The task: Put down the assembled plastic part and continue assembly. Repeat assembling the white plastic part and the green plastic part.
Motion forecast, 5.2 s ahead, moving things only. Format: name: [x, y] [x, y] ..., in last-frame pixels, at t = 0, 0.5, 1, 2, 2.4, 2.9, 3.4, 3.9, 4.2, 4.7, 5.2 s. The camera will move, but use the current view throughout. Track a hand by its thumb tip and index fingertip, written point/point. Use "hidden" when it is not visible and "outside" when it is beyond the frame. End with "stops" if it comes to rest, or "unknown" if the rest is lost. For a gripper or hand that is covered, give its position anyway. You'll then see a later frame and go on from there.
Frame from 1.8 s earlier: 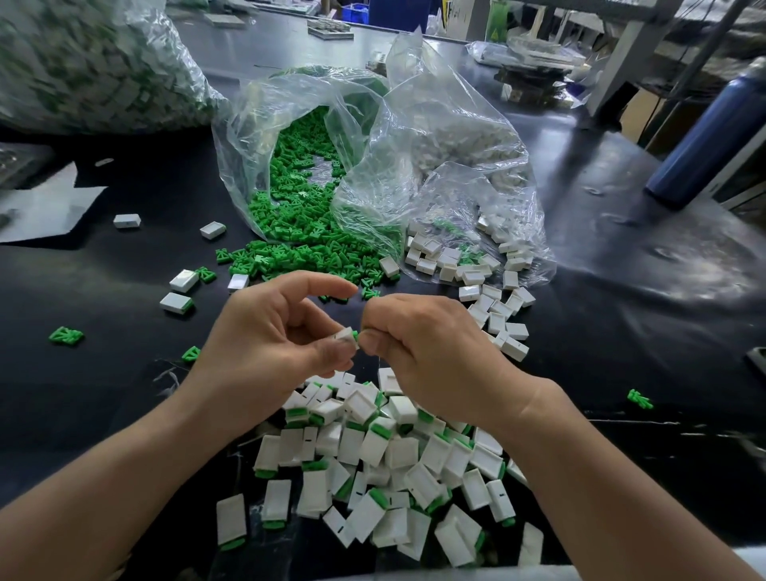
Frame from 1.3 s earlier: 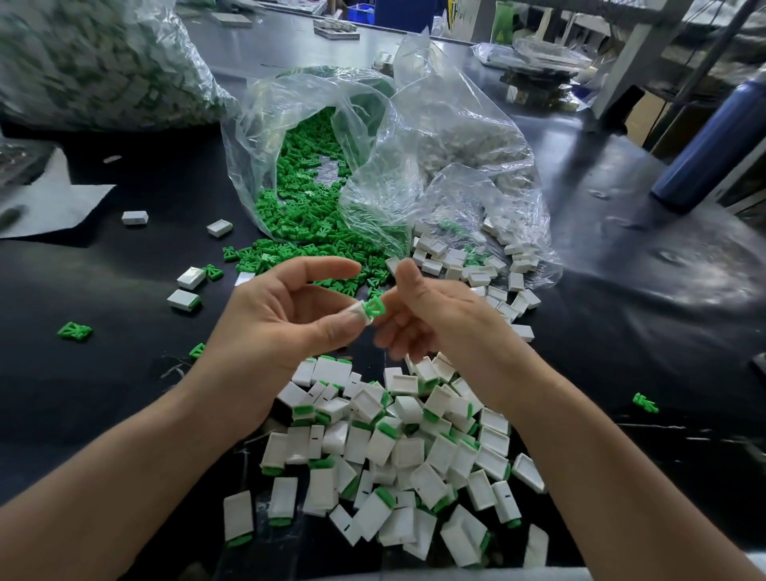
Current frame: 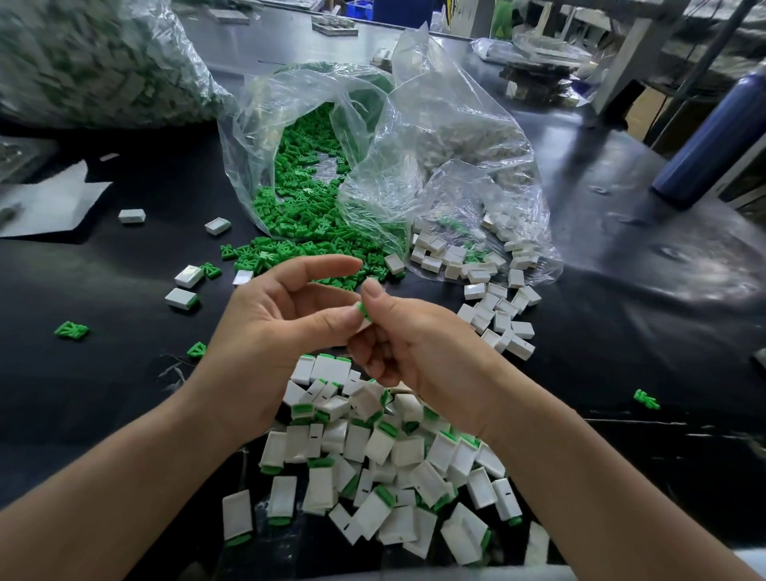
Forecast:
white plastic housing: [363, 323] [360, 327] hidden hidden hidden [363, 329] [389, 454] stops
green plastic insert: [363, 310] [355, 316] hidden hidden hidden [368, 314] [401, 439] stops
white plastic housing: hidden hidden hidden hidden hidden hidden [465, 315] [363, 316] [333, 290] [334, 295] [348, 303]
green plastic insert: hidden hidden hidden hidden hidden hidden [339, 338] [339, 338] [339, 338] [370, 338] [382, 290]
left hand: [374, 331]/[367, 267] [355, 325]/[365, 273] [368, 350]/[365, 272] [359, 331]/[359, 264] [359, 334]/[360, 265] [363, 336]/[362, 275] [337, 291]/[344, 275] [371, 340]/[368, 270] [351, 300]/[340, 257] [350, 308]/[342, 279] [359, 310]/[360, 291]
right hand: [353, 282]/[351, 341] [346, 289]/[354, 342] [349, 296]/[339, 343] [345, 295]/[326, 310] [346, 290]/[323, 322] [402, 259]/[398, 315] [447, 305]/[450, 296] [360, 298]/[365, 312] [365, 296]/[356, 313] [351, 337]/[336, 325] [386, 289]/[380, 289]

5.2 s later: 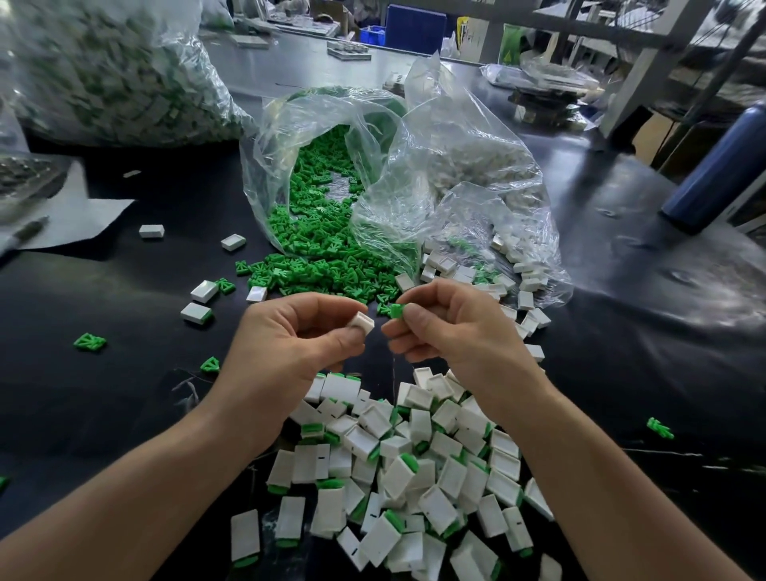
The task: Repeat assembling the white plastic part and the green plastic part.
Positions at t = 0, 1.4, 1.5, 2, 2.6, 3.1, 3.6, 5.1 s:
white plastic housing: [360, 323] [367, 333] [367, 336] [365, 347] [375, 333] [377, 340] [374, 347] [375, 354]
green plastic insert: [394, 311] [377, 328] [377, 331] [381, 330] [386, 328] [378, 328] hidden hidden
left hand: [371, 330]/[372, 312] [377, 343]/[377, 308] [377, 345]/[377, 309] [382, 363]/[382, 297] [379, 346]/[379, 295] [382, 352]/[381, 292] [385, 360]/[389, 300] [372, 349]/[375, 291]
right hand: [397, 309]/[392, 310] [373, 315]/[380, 355] [373, 320]/[386, 358] [370, 341]/[389, 365] [386, 294]/[355, 369] [380, 303]/[349, 357] [363, 311]/[356, 361] [377, 307]/[370, 378]

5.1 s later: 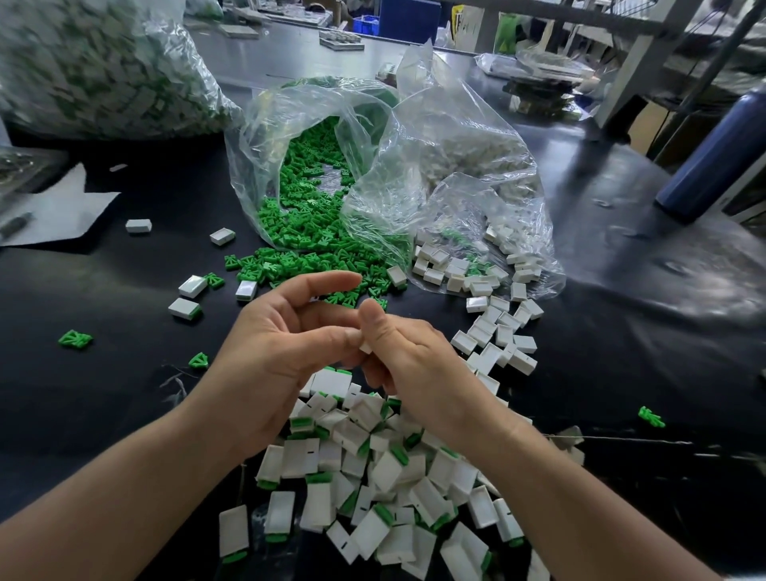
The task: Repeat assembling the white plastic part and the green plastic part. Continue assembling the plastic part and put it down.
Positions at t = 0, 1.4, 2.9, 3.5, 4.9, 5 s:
white plastic housing: [365, 347] [384, 465] stops
white plastic housing: hidden [393, 320] [350, 332] [357, 334] [360, 337] [360, 341]
green plastic insert: hidden [376, 303] hidden [385, 308] [368, 332] [368, 336]
left hand: [360, 341]/[364, 283] [371, 359]/[375, 309] [361, 336]/[363, 327] [369, 348]/[369, 314] [373, 349]/[369, 306] [373, 353]/[370, 305]
right hand: [365, 299]/[360, 371] [376, 331]/[390, 311] [411, 322]/[396, 317] [385, 305]/[383, 302] [365, 315]/[385, 345] [366, 320]/[384, 348]

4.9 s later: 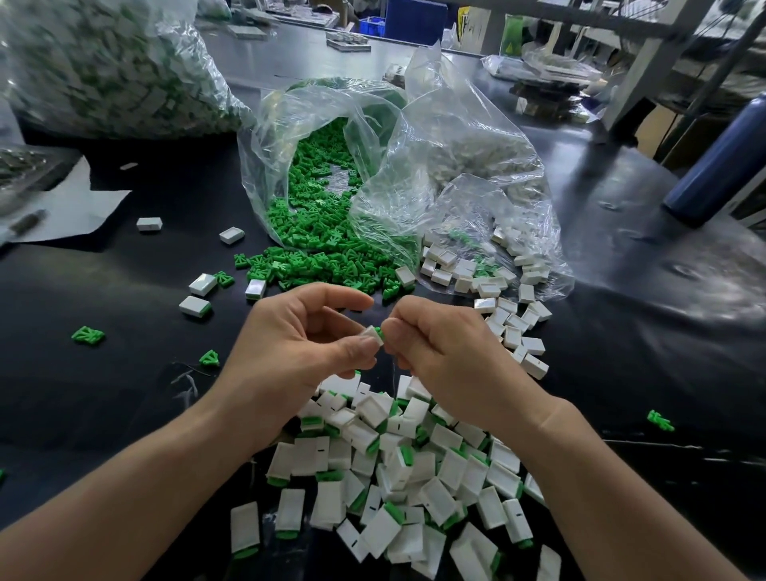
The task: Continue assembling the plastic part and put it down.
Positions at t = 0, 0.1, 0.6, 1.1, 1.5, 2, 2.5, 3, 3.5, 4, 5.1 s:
left hand: [384, 349]/[380, 306] [384, 353]/[381, 305] [387, 362]/[384, 294] [384, 350]/[385, 288] [384, 340]/[381, 280] [373, 333]/[389, 288] [373, 338]/[390, 293] [384, 351]/[395, 293] [373, 343]/[372, 277] [372, 343]/[373, 282] [386, 346]/[376, 276]
right hand: [375, 315]/[395, 345] [376, 320]/[394, 348] [373, 334]/[390, 357] [387, 285]/[345, 374] [386, 285]/[358, 362] [374, 303]/[359, 359] [371, 308]/[363, 358] [369, 300]/[366, 370] [360, 302]/[355, 348] [357, 301]/[337, 343] [379, 284]/[354, 357]

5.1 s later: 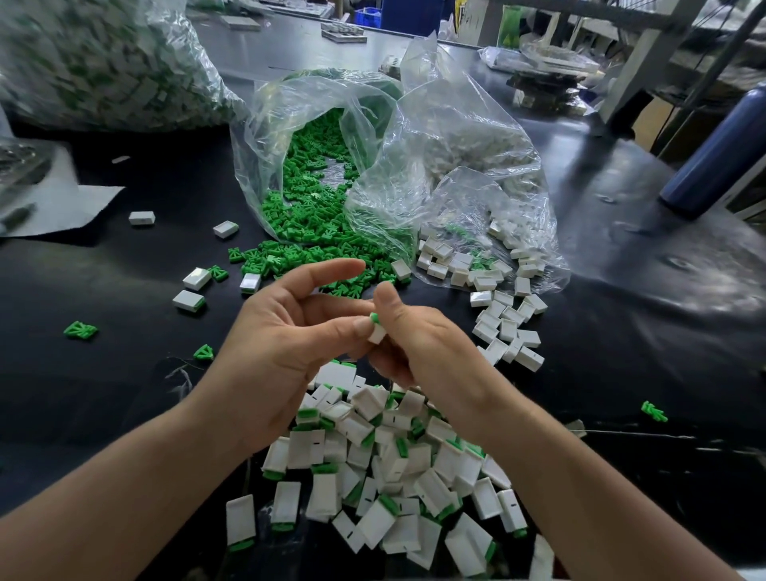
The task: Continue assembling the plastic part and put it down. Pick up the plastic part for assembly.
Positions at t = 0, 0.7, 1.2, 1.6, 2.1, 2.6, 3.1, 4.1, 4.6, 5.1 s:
white plastic housing: [377, 333] [386, 419] stops
green plastic insert: [375, 317] [404, 420] stops
white plastic housing: hidden hidden [458, 280] [417, 288] [361, 330] [355, 323] [360, 328] [362, 328] stops
green plastic insert: hidden hidden hidden hidden hidden hidden hidden [434, 290] [401, 301] [382, 316]
left hand: [381, 339]/[371, 269] [389, 339]/[395, 309] [366, 319]/[373, 303] [368, 332]/[368, 294] [367, 340]/[372, 315] [360, 334]/[367, 312] [363, 339]/[372, 316] [369, 336]/[374, 321] [371, 333]/[377, 318] [375, 336]/[377, 321]
right hand: [374, 276]/[349, 350] [392, 290]/[422, 336] [454, 283]/[451, 245] [408, 281]/[408, 268] [374, 295]/[374, 306] [390, 272]/[346, 227] [446, 323]/[375, 275] [434, 280]/[423, 278] [401, 294]/[398, 294] [383, 312]/[381, 307]

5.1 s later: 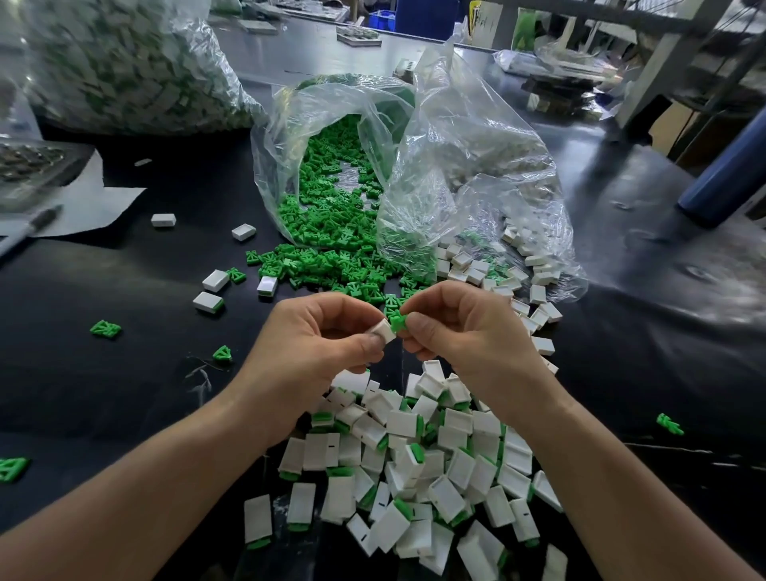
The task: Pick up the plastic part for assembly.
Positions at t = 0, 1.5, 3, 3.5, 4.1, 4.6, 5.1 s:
left hand: [390, 342]/[393, 327] [399, 348]/[399, 294] [386, 338]/[402, 289] [395, 352]/[396, 290] [400, 367]/[395, 294] [384, 348]/[392, 292] [385, 348]/[394, 292]
right hand: [398, 319]/[396, 313] [425, 285]/[388, 347] [383, 304]/[371, 362] [379, 309]/[348, 337] [373, 314]/[350, 325] [371, 315]/[353, 328] [373, 315]/[354, 330]

